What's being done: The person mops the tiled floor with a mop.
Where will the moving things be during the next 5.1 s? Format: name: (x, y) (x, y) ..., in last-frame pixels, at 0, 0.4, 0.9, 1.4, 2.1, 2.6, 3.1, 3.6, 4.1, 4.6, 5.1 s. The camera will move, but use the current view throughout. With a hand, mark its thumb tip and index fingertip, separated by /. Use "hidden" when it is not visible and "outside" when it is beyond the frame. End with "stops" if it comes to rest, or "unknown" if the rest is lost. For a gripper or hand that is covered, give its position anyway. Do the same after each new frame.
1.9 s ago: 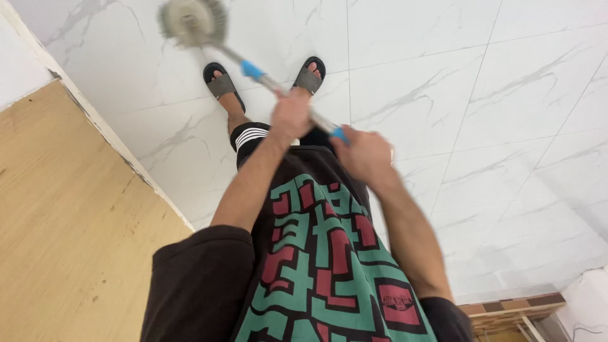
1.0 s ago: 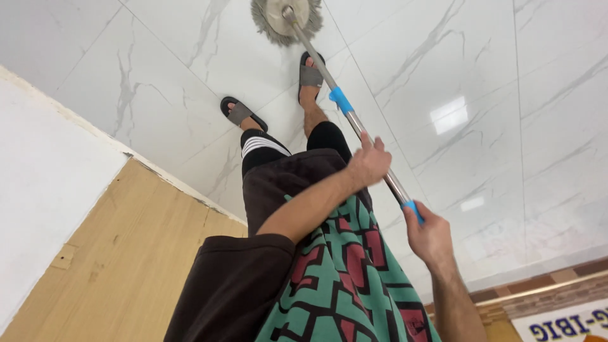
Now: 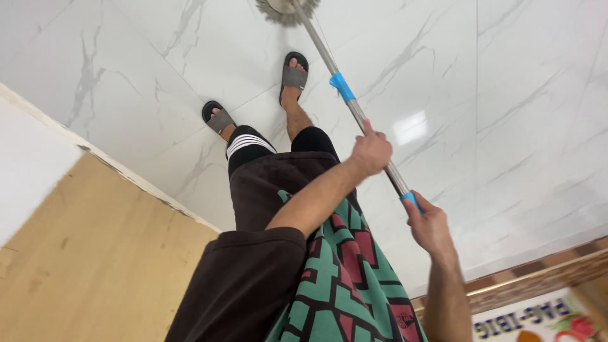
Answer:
spin mop with blue-trimmed metal handle: (342, 86) (158, 113) (148, 166) (105, 187) (170, 191) (134, 189) (303, 121) (219, 153) (267, 153) (137, 207) (192, 197)
left hand: (379, 157)/(378, 147) (234, 128)/(232, 123) (224, 190)/(219, 179) (175, 182)/(171, 178) (239, 202)/(235, 193) (197, 176)/(188, 169) (374, 148)/(368, 136) (287, 158)/(283, 151) (330, 189)/(329, 180) (199, 199)/(190, 191) (252, 229)/(248, 212)
right hand: (406, 198)/(408, 191) (238, 163)/(247, 153) (193, 246)/(213, 235) (158, 224)/(172, 218) (205, 263)/(227, 264) (192, 202)/(206, 193) (386, 205)/(406, 201) (296, 181)/(307, 176) (327, 245)/(345, 241) (187, 231)/(199, 222) (243, 267)/(260, 262)

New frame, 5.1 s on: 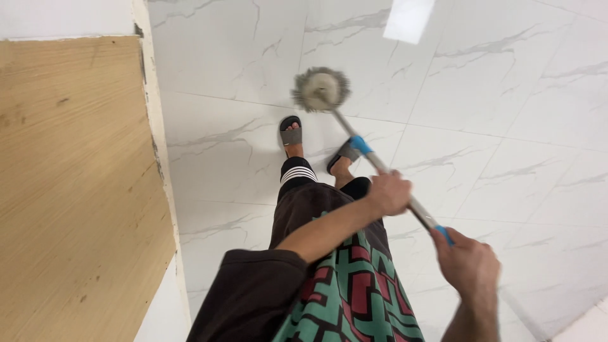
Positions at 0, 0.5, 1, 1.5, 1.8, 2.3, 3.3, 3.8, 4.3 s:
spin mop with blue-trimmed metal handle: (361, 145) (282, 124) (501, 167) (391, 140) (492, 150) (470, 172) (395, 142) (230, 131) (383, 153)
left hand: (406, 206)/(401, 190) (325, 157)/(318, 146) (517, 228)/(513, 216) (410, 177)/(407, 174) (498, 209)/(494, 200) (479, 232)/(470, 224) (453, 193)/(446, 185) (290, 160)/(283, 151) (418, 208)/(415, 203)
right hand: (435, 230)/(443, 234) (354, 173)/(360, 176) (568, 258)/(576, 264) (460, 197)/(460, 201) (555, 247)/(546, 245) (524, 273)/(516, 270) (485, 227)/(505, 240) (307, 180)/(315, 174) (436, 245)/(450, 255)

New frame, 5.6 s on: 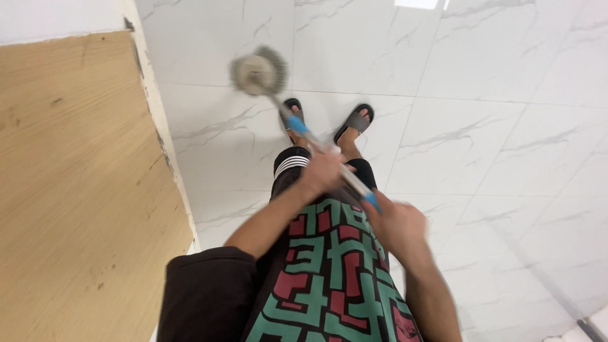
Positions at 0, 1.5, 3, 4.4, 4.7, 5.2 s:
spin mop with blue-trimmed metal handle: (297, 124) (443, 111) (319, 34) (389, 90) (483, 95) (462, 159)
left hand: (350, 170)/(338, 169) (480, 172)/(477, 159) (369, 111)/(364, 104) (420, 148)/(416, 141) (478, 158)/(479, 148) (458, 225)/(455, 221)
right hand: (366, 203)/(373, 194) (548, 196)/(556, 195) (407, 131)/(413, 132) (479, 176)/(476, 179) (515, 204)/(513, 197) (500, 261)/(502, 251)

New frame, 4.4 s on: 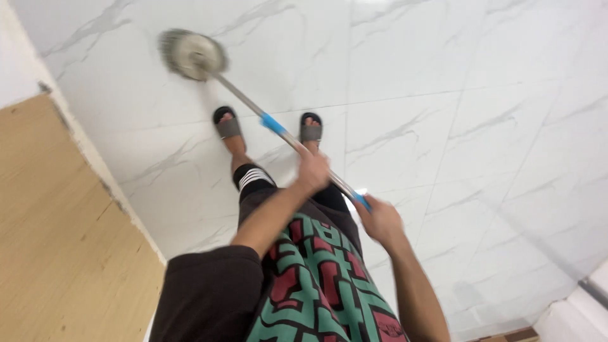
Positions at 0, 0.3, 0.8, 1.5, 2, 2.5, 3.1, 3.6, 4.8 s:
spin mop with blue-trimmed metal handle: (273, 123) (371, 111) (372, 170) (363, 74) (316, 123) (293, 121) (231, 116) (310, 183) (226, 126)
left hand: (324, 169)/(322, 162) (384, 169)/(385, 158) (380, 234)/(379, 230) (245, 176)/(230, 174) (277, 209)/(269, 206) (231, 234)/(226, 234) (227, 248)/(224, 246) (215, 249)/(212, 246) (178, 243)/(176, 240)
right hand: (356, 201)/(360, 201) (409, 216)/(411, 207) (404, 273)/(410, 261) (408, 171)/(413, 156) (409, 154)/(413, 143) (368, 176)/(374, 165) (311, 158)/(318, 151) (374, 239)/(383, 225) (294, 196)/(306, 187)

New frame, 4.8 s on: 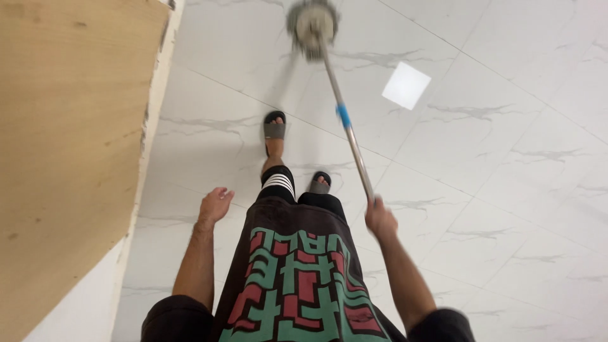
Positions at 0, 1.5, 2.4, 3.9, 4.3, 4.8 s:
spin mop with blue-trimmed metal handle: (343, 116) (346, 170) (380, 125) (449, 152) (491, 95) (428, 182)
left hand: (233, 192)/(224, 189) (217, 195)/(207, 189) outside (372, 170)/(360, 162) (356, 181)/(342, 173) (370, 178)/(357, 172)
right hand: (370, 200)/(377, 199) (336, 257)/(346, 244) (356, 217)/(364, 210) (433, 228)/(436, 222) (458, 178)/(460, 174) (421, 259)/(424, 254)

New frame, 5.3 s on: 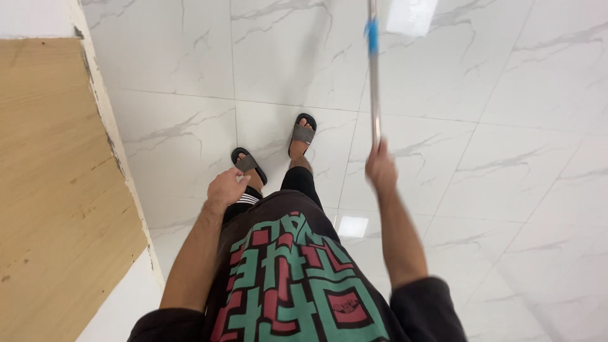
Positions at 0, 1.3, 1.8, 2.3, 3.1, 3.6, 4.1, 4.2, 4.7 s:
spin mop with blue-trimmed metal handle: (372, 37) (338, 175) (174, 11) (345, 125) (149, 125) (344, 171) (160, 50) (115, 46) (274, 78)
left hand: (248, 177)/(240, 175) (225, 160)/(221, 158) (178, 215)/(176, 217) (228, 194)/(227, 193) (216, 170)/(205, 158) (369, 215)/(370, 205) (215, 89)/(215, 83) (181, 89)/(177, 80) (311, 142)/(314, 132)
right hand: (373, 149)/(383, 140) (378, 260)/(388, 245) (254, 79)/(262, 70) (443, 172)/(449, 151) (230, 167)/(239, 152) (384, 259)/(399, 279) (220, 104)/(239, 117) (178, 95)/(200, 106) (293, 163)/(308, 182)

